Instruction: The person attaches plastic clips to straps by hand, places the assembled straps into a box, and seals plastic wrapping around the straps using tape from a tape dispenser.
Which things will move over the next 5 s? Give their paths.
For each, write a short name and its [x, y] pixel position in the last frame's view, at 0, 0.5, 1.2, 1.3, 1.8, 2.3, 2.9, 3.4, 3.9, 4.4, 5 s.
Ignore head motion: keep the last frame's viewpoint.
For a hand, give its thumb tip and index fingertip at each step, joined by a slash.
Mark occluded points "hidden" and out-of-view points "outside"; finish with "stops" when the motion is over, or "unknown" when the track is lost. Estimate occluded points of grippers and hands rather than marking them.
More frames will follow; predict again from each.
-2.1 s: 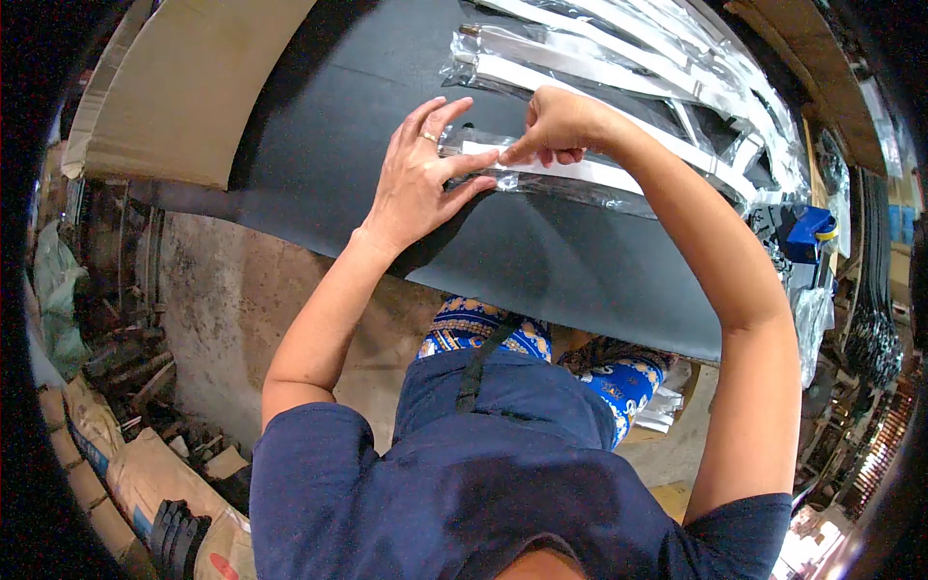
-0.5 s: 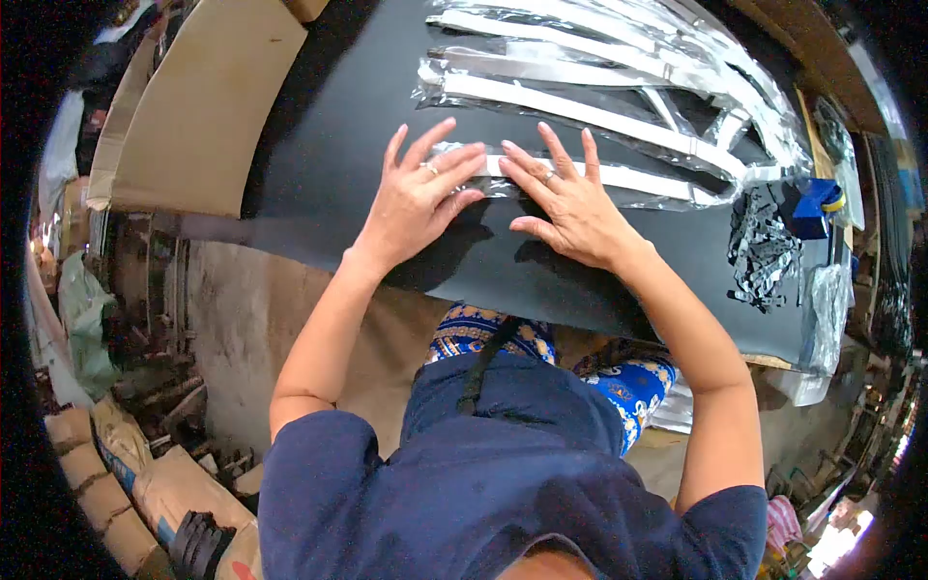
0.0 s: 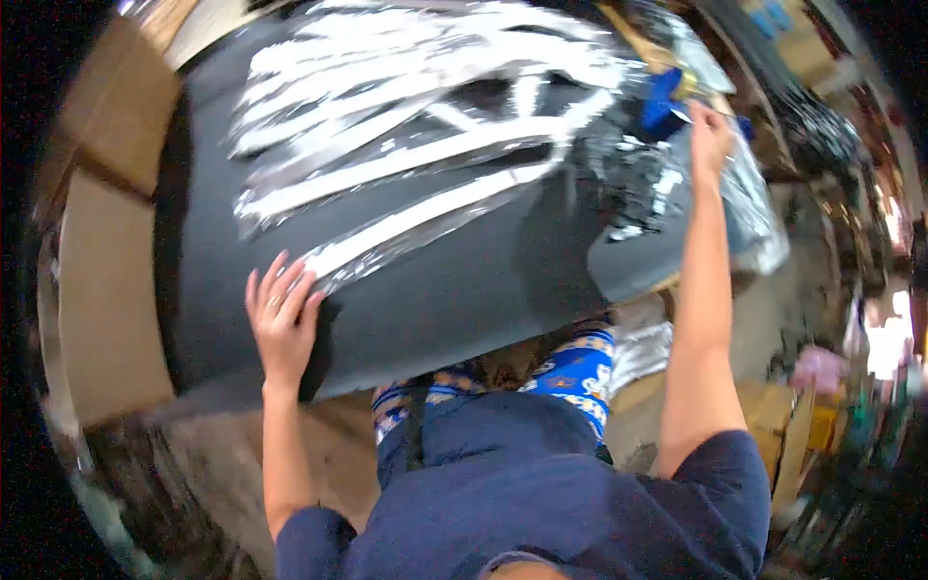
small piece of clear tape: hidden hidden [671, 124] [665, 129] [488, 132] [300, 245] [297, 248] [306, 249] hidden hidden hidden
right hand: [686, 101]/[691, 106] [673, 104]/[678, 117] [675, 118]/[668, 122] [670, 118]/[663, 120] [491, 123]/[482, 114] [313, 268]/[291, 224] [314, 272]/[284, 226] [316, 268]/[297, 225] [341, 240]/[333, 203] [342, 318]/[324, 249] [554, 219]/[550, 197]

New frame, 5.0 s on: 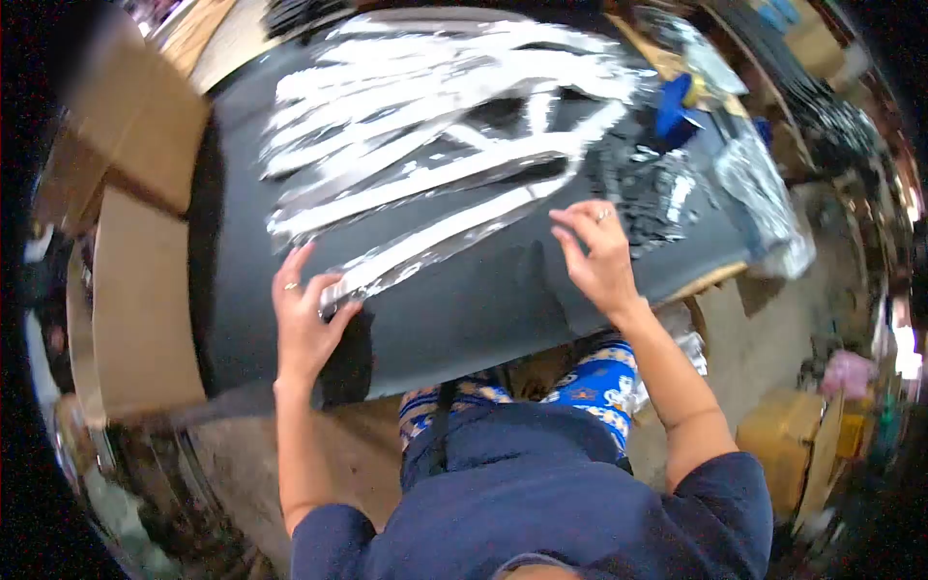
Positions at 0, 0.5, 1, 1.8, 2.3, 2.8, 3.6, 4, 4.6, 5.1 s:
white Y-shaped strap in clear plastic wrap: [471, 219] [490, 181] [481, 196] hidden hidden [742, 206] [743, 326] [711, 354] [632, 336] hidden
left hand: [352, 307]/[337, 276] [499, 217]/[481, 142] [389, 214]/[381, 177] unknown
right hand: [565, 231]/[560, 211] [626, 119]/[624, 127] [617, 98]/[623, 109] unknown

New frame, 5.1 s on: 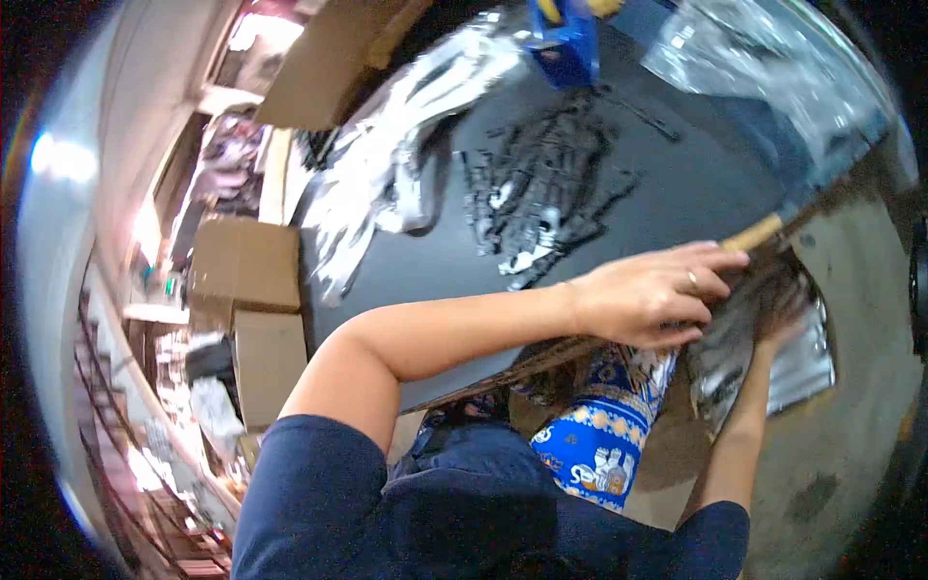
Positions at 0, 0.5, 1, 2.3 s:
left hand: [695, 334]/[703, 319] [699, 337]/[710, 324] [425, 114]/[408, 89] [442, 97]/[431, 86]
right hand: [768, 294]/[788, 276] [785, 299]/[798, 280] [773, 476]/[784, 468] [761, 461]/[767, 436]

